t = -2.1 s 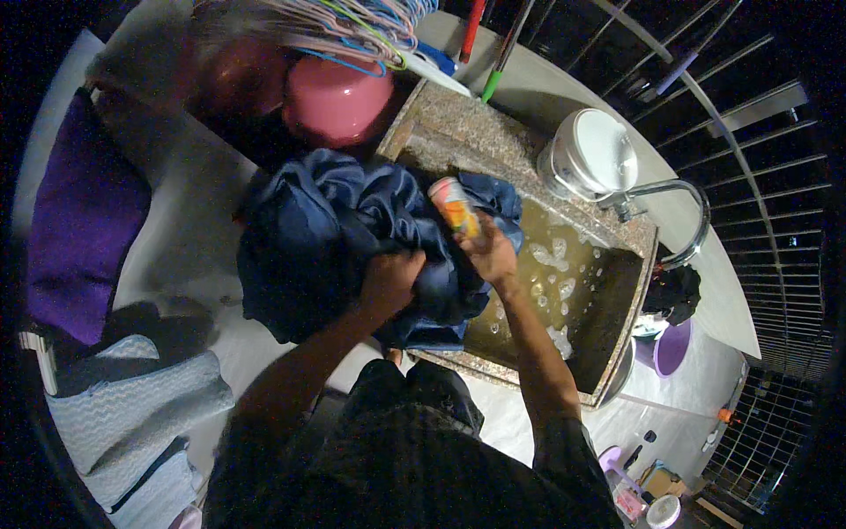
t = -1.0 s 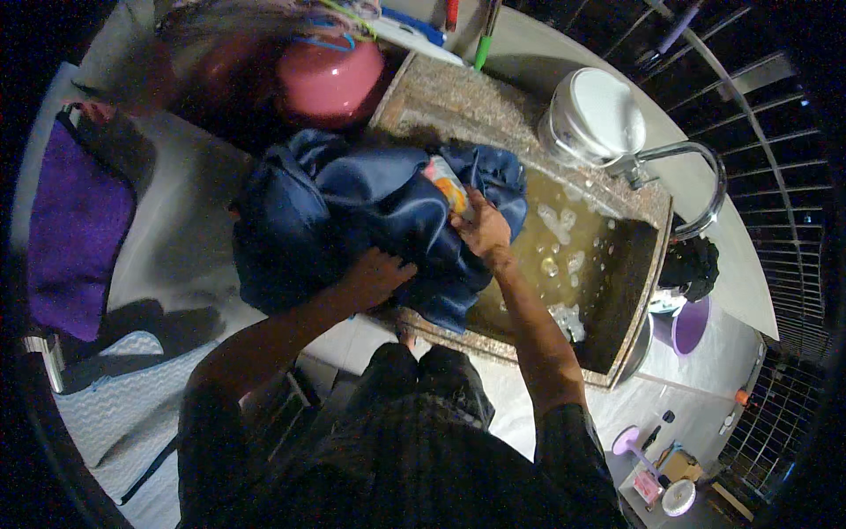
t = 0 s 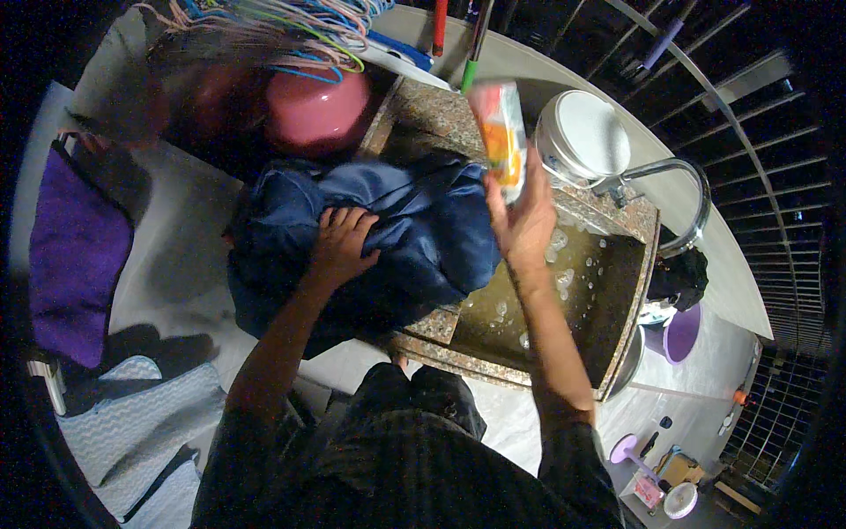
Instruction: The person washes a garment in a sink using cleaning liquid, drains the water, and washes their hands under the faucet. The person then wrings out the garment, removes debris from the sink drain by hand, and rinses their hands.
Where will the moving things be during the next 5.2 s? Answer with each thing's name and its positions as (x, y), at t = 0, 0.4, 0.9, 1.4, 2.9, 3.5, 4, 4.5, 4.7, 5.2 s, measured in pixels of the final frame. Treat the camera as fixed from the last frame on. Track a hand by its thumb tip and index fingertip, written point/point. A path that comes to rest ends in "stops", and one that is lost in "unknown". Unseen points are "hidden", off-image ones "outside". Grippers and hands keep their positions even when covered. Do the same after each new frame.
dark blue garment: (357, 247) (352, 250) (355, 246) (361, 249) (359, 239) (376, 243) (343, 259) (353, 255) (359, 248) (349, 244)
orange-labeled bottle with yellow cap: (502, 143) (499, 156) (514, 175) (495, 227) (479, 219) (562, 270) (461, 180) (476, 201) (476, 215) (558, 274)
left hand: (375, 254)/(373, 218) (376, 256)/(373, 223) (371, 267)/(365, 239) (405, 256)/(397, 182) (456, 244)/(445, 190) (426, 216)/(412, 186) (403, 248)/(402, 241) (408, 252)/(410, 244) (423, 264)/(425, 232) (457, 256)/(450, 244)
right hand: (480, 188)/(519, 155) (499, 197)/(531, 170) (507, 210)/(535, 184) (489, 256)/(508, 236) (480, 248)/(501, 231) (554, 293)/(574, 280) (456, 223)/(488, 189) (469, 227)/(497, 199) (480, 245)/(501, 220) (550, 298)/(568, 288)

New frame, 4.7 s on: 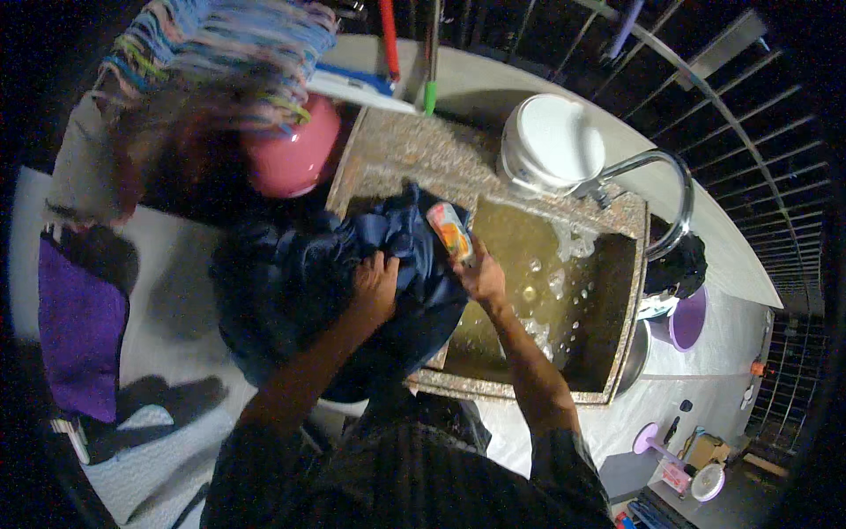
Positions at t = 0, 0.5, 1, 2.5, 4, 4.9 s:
dark blue garment: (337, 284) (330, 281) (321, 290) (305, 302) (331, 288) (325, 301)
orange-labeled bottle with yellow cap: (451, 234) (540, 284) (528, 232) (422, 192) (412, 252) (444, 178)
left hand: (402, 292)/(400, 260) (437, 279)/(428, 267) (338, 278)/(324, 268) (381, 365)/(352, 312) (372, 228)/(365, 210) (324, 292)/(306, 257)
right hand: (458, 265)/(477, 236) (534, 310)/(553, 296) (507, 269)/(557, 231) (434, 221)/(456, 194) (427, 269)/(458, 237) (420, 238)/(456, 203)

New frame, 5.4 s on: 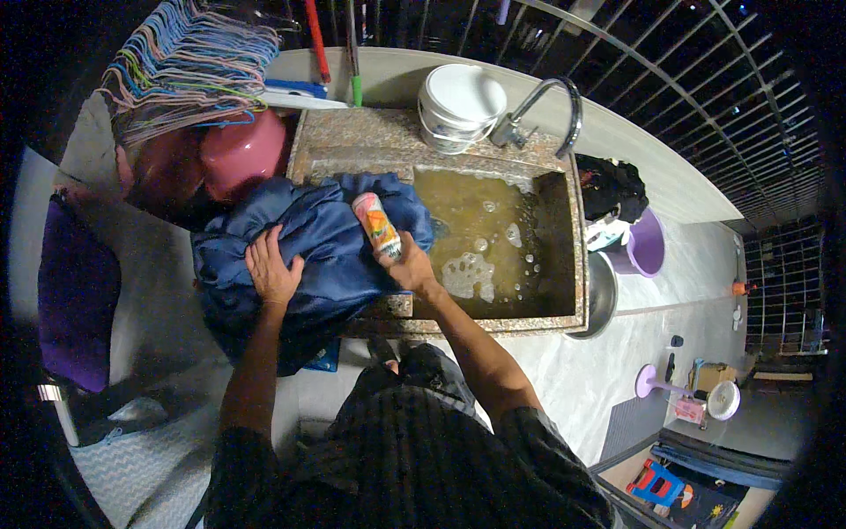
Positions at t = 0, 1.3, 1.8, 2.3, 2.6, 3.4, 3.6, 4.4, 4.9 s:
dark blue garment: (307, 258) (330, 249) (322, 241) (312, 247) (315, 245) (327, 222) (293, 251) (294, 254) (311, 246)
orange-labeled bottle with yellow cap: (378, 226) (563, 124) (561, 132) (557, 123) stops
left hand: (297, 255)/(279, 225) (427, 287)/(430, 253) (379, 245)/(374, 222) (286, 219)/(278, 198) (303, 210)/(293, 197) (425, 219)/(419, 189) (408, 224)/(407, 212) (335, 190)/(337, 177) (354, 186)/(354, 180)
right hand: (381, 258)/(400, 237) (556, 124)/(565, 115) (550, 133)/(549, 103) (578, 158)/(585, 156) (481, 255)/(484, 246) (448, 285)/(445, 282) (505, 243)/(502, 241) (472, 239)/(478, 232) (490, 277)/(496, 277)

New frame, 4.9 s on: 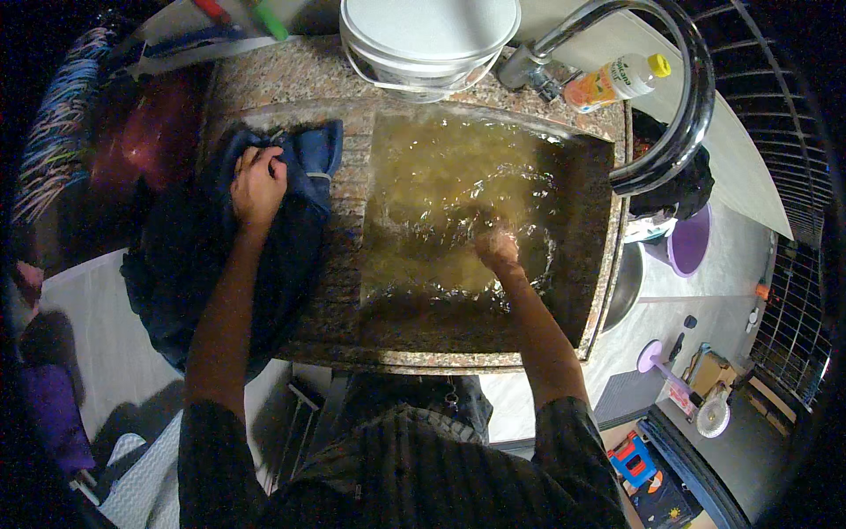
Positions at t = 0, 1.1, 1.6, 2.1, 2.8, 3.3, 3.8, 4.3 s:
dark blue garment: (235, 247) (251, 230) (223, 255) (221, 257) (237, 241) (229, 246) (221, 261) (215, 260)
left hand: (275, 160)/(277, 150) (295, 150)/(296, 139) (263, 169)/(264, 159) (263, 172)/(263, 162) (285, 164)/(284, 155) (278, 169)/(277, 160) (275, 172)/(273, 162) (263, 176)/(264, 167)
right hand: (479, 242)/(488, 241) (501, 239)/(511, 223) (464, 235)/(470, 225) (455, 235)/(458, 219) (469, 229)/(473, 221) (458, 233)/(471, 212) (454, 240)/(459, 225) (452, 234)/(454, 233)

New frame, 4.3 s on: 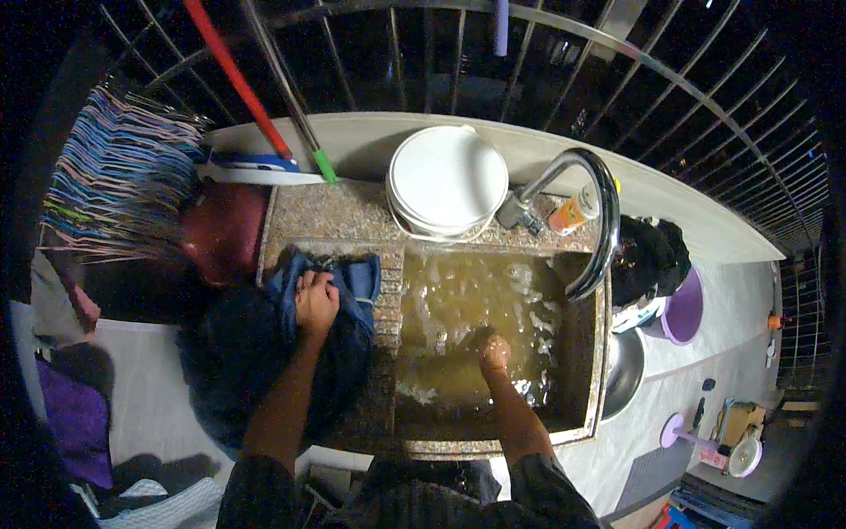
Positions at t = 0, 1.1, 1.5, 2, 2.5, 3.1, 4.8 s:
dark blue garment: (278, 346) (281, 353) (300, 337) (292, 337) (284, 342) (292, 336) (289, 353)
left hand: (330, 285)/(330, 277) (337, 285)/(334, 275) (353, 275)/(353, 266) (340, 277)/(341, 269) (333, 280)/(334, 272) (338, 278)/(339, 269) (380, 417)/(376, 400)
right hand: (485, 347)/(487, 346) (411, 288)/(421, 268) (488, 309)/(486, 294) (513, 301)/(514, 283) (514, 326)/(510, 309) (506, 312)/(503, 296) (556, 407)/(560, 401)

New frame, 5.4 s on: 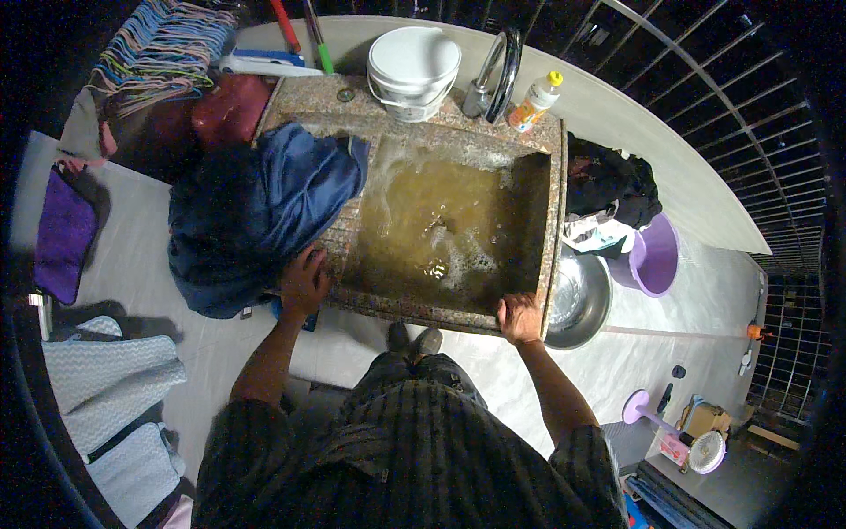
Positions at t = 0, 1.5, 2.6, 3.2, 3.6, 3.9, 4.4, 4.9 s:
left hand: (325, 274)/(325, 249) (321, 261)/(317, 241) (322, 261)/(318, 242) (322, 261)/(316, 243) (323, 261)/(317, 244) (323, 261)/(317, 243) (322, 261)/(317, 241) (376, 263)/(381, 243)

